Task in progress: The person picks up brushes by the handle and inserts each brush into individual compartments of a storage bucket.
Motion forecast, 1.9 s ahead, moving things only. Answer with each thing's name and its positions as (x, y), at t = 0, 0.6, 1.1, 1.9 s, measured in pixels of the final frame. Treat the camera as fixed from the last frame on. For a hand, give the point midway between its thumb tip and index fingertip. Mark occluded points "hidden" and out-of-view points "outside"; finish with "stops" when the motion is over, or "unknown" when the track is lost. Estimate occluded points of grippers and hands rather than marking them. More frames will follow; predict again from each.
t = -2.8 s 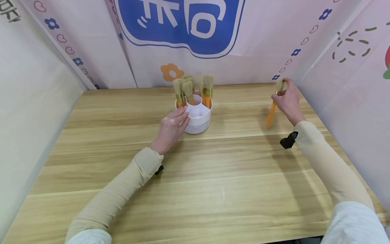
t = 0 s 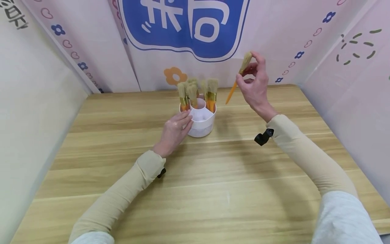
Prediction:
orange-handled bristle brush: (238, 79) (217, 74) (205, 83) (200, 97)
right hand: (238, 64) (217, 61) (202, 71) (195, 89)

